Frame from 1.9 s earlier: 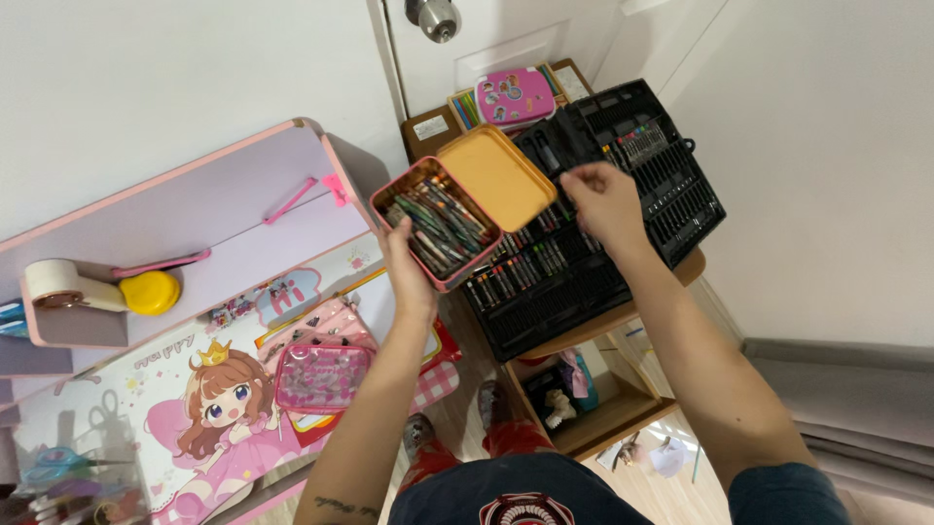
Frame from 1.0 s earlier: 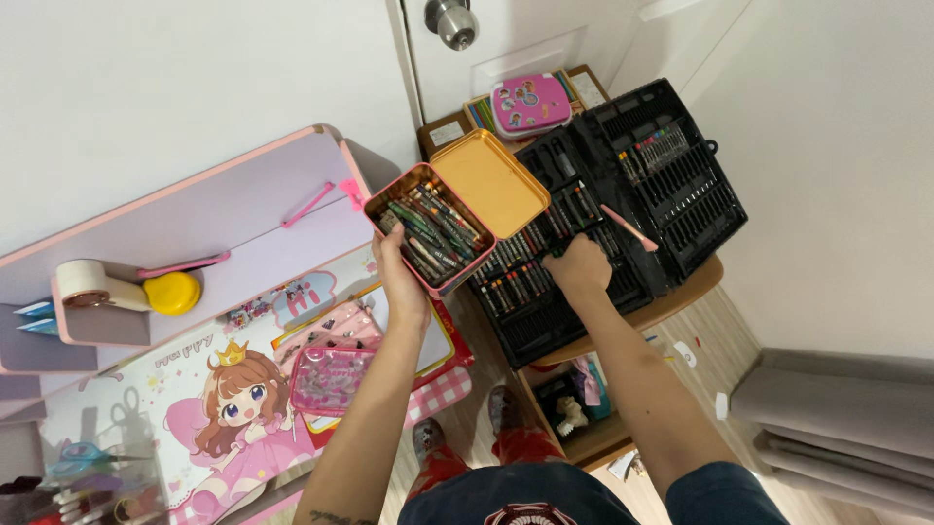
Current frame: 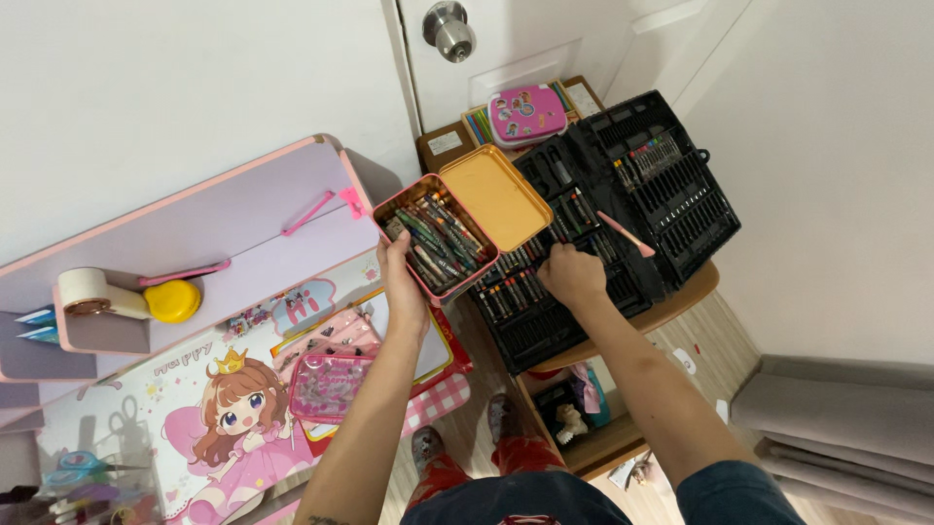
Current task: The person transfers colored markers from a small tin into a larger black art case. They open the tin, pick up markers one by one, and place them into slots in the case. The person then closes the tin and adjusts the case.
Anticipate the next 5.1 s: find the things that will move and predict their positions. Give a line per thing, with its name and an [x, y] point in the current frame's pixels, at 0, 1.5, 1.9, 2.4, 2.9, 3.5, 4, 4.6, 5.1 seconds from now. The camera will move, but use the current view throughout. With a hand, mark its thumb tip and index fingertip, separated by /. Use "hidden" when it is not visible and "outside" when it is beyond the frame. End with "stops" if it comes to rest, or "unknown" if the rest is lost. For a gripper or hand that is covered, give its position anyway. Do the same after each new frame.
pink tin with yellow hinged lid: [454, 229] [456, 231] [458, 228] [463, 221] [478, 229] [465, 222] [487, 226] [492, 231] [495, 235]
green crayon: hidden [561, 259] [564, 264] [554, 225] [455, 226] [438, 226] [455, 242] [460, 252] [463, 255]
left hand: [402, 235]/[404, 223] [403, 237]/[406, 226] [406, 235]/[405, 222] [411, 223]/[404, 214] [426, 224]/[432, 211] [413, 224]/[418, 217] [434, 224]/[436, 214] [440, 232]/[442, 221] [443, 232]/[443, 221]
right hand: [548, 263]/[562, 262] [560, 260]/[570, 259] [558, 260]/[572, 255] [550, 206]/[558, 211] [478, 194]/[479, 184] [596, 248]/[612, 230] [595, 248]/[610, 229] [602, 246]/[607, 235] [615, 243]/[614, 233]

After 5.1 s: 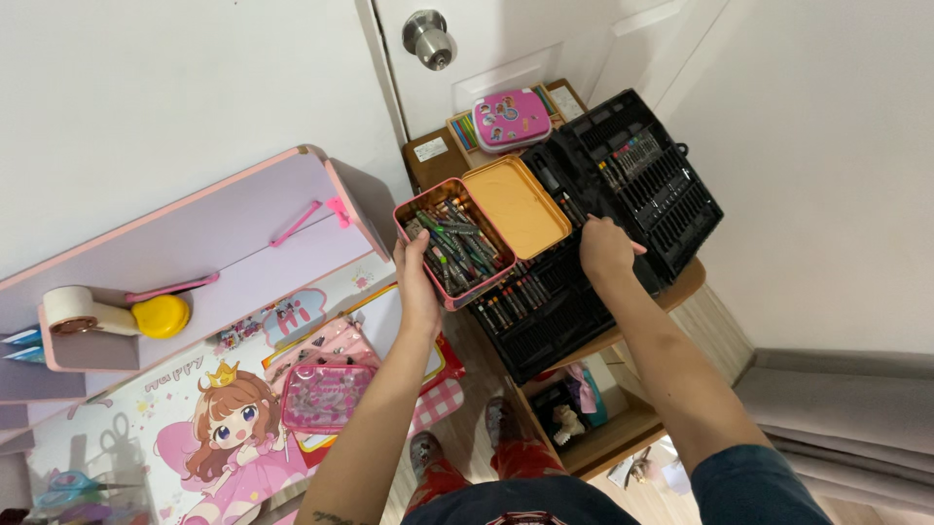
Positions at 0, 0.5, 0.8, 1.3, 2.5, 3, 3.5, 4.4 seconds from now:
pink tin with yellow hinged lid: [471, 236] [472, 237] [477, 241] [454, 242] [372, 251] [372, 250] [386, 253] [396, 254]
gray-wrapped crayon: [590, 220] [594, 213] [550, 199] hidden hidden hidden hidden hidden
dark-wrapped crayon: hidden hidden hidden hidden hidden [517, 281] [519, 279] [544, 253]
left hand: [419, 235]/[420, 225] [419, 237]/[419, 225] [423, 241]/[417, 228] [397, 247]/[404, 230] [310, 259]/[327, 250] [312, 256]/[328, 246] [329, 258]/[344, 246] [340, 260]/[348, 244]
right hand: [596, 241]/[595, 231] [606, 191]/[604, 184] [552, 173]/[550, 164] [531, 179]/[532, 179] [509, 278]/[536, 264] [512, 278]/[533, 265] [509, 282]/[526, 272] [534, 242]/[540, 245]

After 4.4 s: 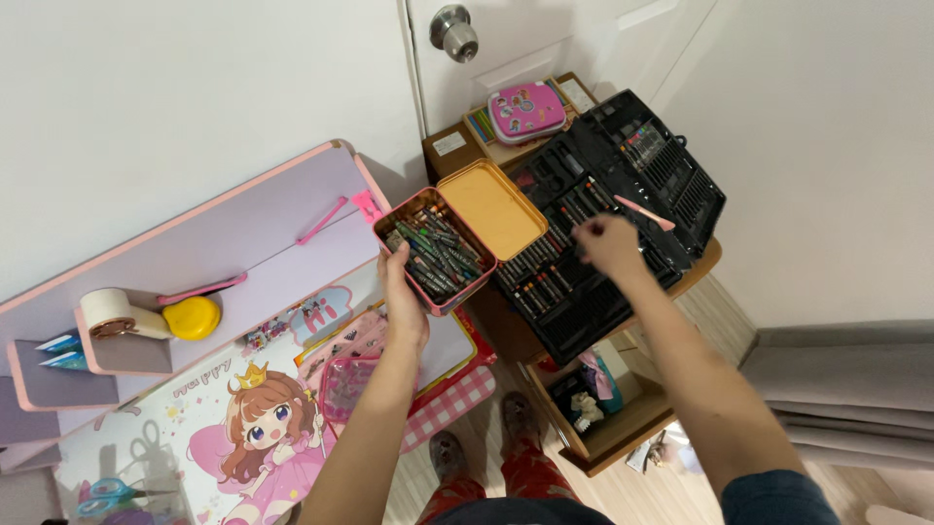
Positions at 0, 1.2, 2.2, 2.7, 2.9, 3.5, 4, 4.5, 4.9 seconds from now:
pink tin with yellow hinged lid: [452, 241] [457, 243] [460, 241] [459, 242] [462, 241] [459, 234] [478, 240] [447, 236] [424, 246]
red-tipped crayons: hidden [554, 279] [553, 277] [552, 276] [550, 278] [568, 245] [484, 240] hidden hidden
left hand: [401, 247]/[403, 232] [405, 252]/[417, 243] [408, 250]/[412, 234] [408, 250]/[410, 234] [411, 250]/[415, 234] [410, 244]/[413, 230] [428, 245]/[424, 225] [392, 247]/[397, 232] [369, 267]/[388, 247]
right hand: [576, 230]/[580, 233] [550, 275]/[561, 262] [530, 286]/[559, 275] [549, 270]/[553, 270] [546, 278]/[550, 278] [568, 228]/[566, 231] [481, 210]/[481, 207] [554, 233]/[553, 229] [528, 286]/[540, 280]

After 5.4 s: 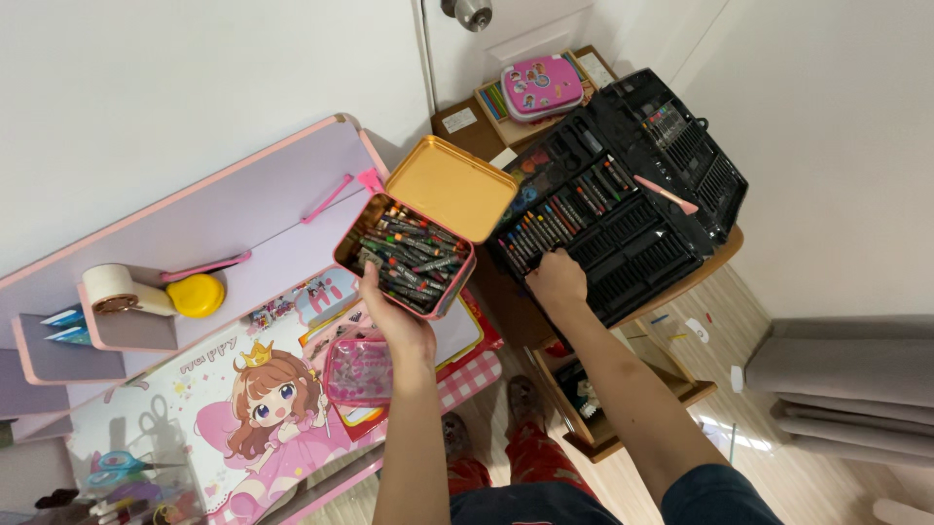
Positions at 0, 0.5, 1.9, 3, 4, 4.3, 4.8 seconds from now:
pink tin with yellow hinged lid: [419, 238] [415, 249] [462, 235] [435, 243] [469, 225] [459, 219] [454, 218]
dark-wrapped crayon: [533, 276] [546, 260] [482, 238] hidden hidden hidden hidden
white-tipped crayon: hidden hidden hidden [546, 267] [463, 256] [446, 257] [444, 251]
left hand: [367, 268]/[381, 244] [363, 282]/[379, 256] [419, 253]/[407, 232] [387, 269]/[382, 248] [425, 243]/[417, 223] [412, 242]/[405, 227] [410, 241]/[402, 227]
right hand: [533, 272]/[547, 271] [549, 257]/[563, 253] [483, 209]/[485, 200] [538, 271]/[546, 264] [514, 188]/[514, 174] [578, 186]/[584, 169] [561, 211]/[586, 195]

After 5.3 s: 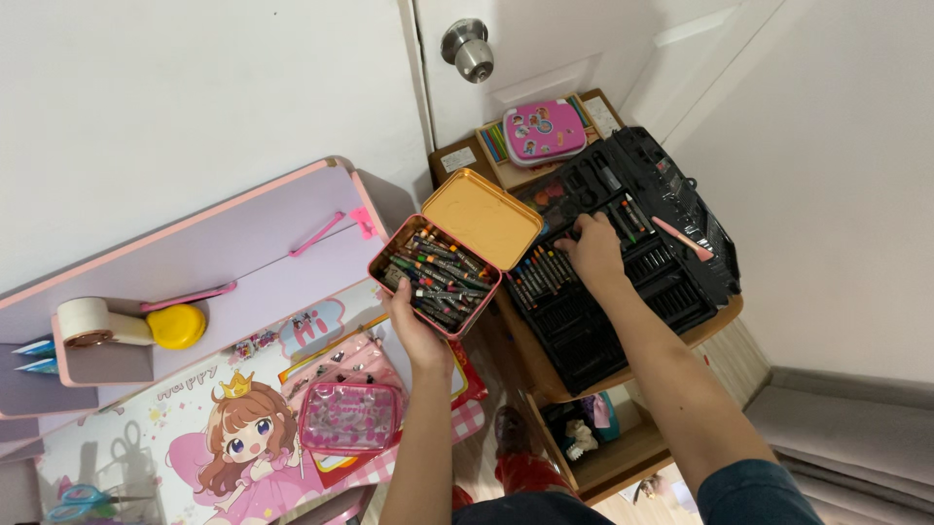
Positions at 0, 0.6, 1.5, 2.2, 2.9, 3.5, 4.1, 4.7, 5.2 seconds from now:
pink tin with yellow hinged lid: [450, 261] [451, 261] [451, 263] [460, 263] [468, 283] [402, 321] [349, 382] [308, 464] outside
reddish-brown colored pencil: hidden hidden [574, 267] [584, 240] [461, 298] [417, 362] [312, 450] outside outside
gray-wrapped crayon: hidden hidden [581, 264] [593, 240] [463, 289] hidden hidden hidden hidden
left hand: [402, 282]/[394, 261] [405, 282]/[398, 263] [405, 285]/[398, 265] [414, 282]/[403, 263] [418, 299]/[413, 273] [339, 348]/[347, 319] [282, 419]/[283, 380] [232, 519]/[217, 475] outside
right hand: [558, 247]/[577, 233] [561, 236]/[571, 229] [563, 252]/[569, 245] [591, 215]/[584, 214] [454, 279]/[455, 270] [396, 342]/[407, 331] [289, 433]/[289, 422] [233, 495]/[219, 485] outside

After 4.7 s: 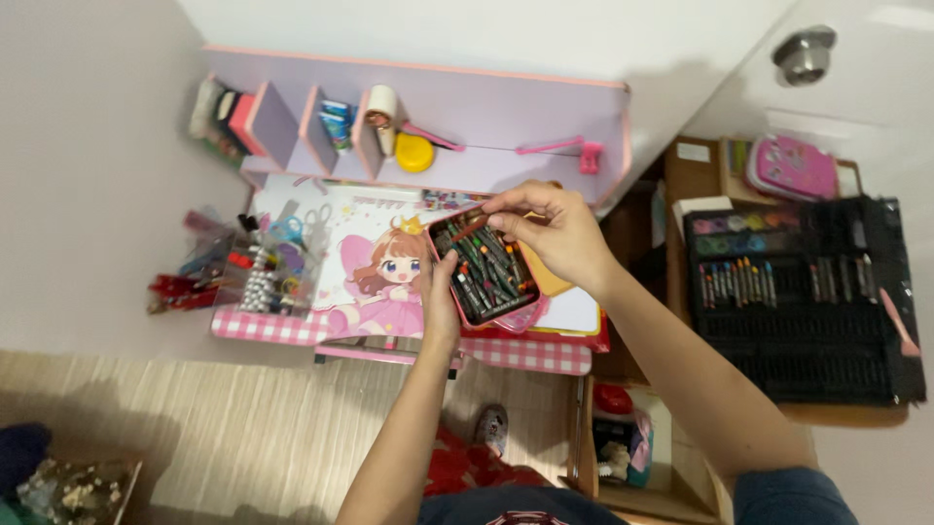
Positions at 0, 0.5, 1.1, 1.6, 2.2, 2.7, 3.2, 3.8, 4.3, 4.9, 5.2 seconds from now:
pink tin with yellow hinged lid: [501, 262] [438, 301] [398, 318] [382, 321] [352, 306] [333, 299] [341, 299] [352, 304] [405, 288] [522, 290] [570, 292]
reddish-brown colored pencil: [474, 226] [362, 245] [295, 255] [275, 263] [237, 260] [243, 271] [260, 297] [260, 297] [260, 297] hidden hidden
left hand: [449, 254]/[436, 231] [387, 293]/[383, 271] [349, 308]/[347, 282] [329, 316]/[332, 288] [301, 296]/[306, 277] [282, 293]/[292, 275] [288, 296]/[299, 280] [299, 298]/[307, 282] [356, 278]/[359, 255] [477, 271]/[477, 250] [522, 273]/[524, 255]
right hand: [497, 221]/[490, 211] [386, 237]/[380, 230] [311, 251]/[308, 243] [289, 259]/[285, 250] [250, 262]/[240, 258] [247, 268]/[237, 262] [255, 259]/[251, 257] [274, 255]/[267, 253] [356, 213]/[351, 212] [520, 217]/[512, 213] [617, 221]/[608, 216]

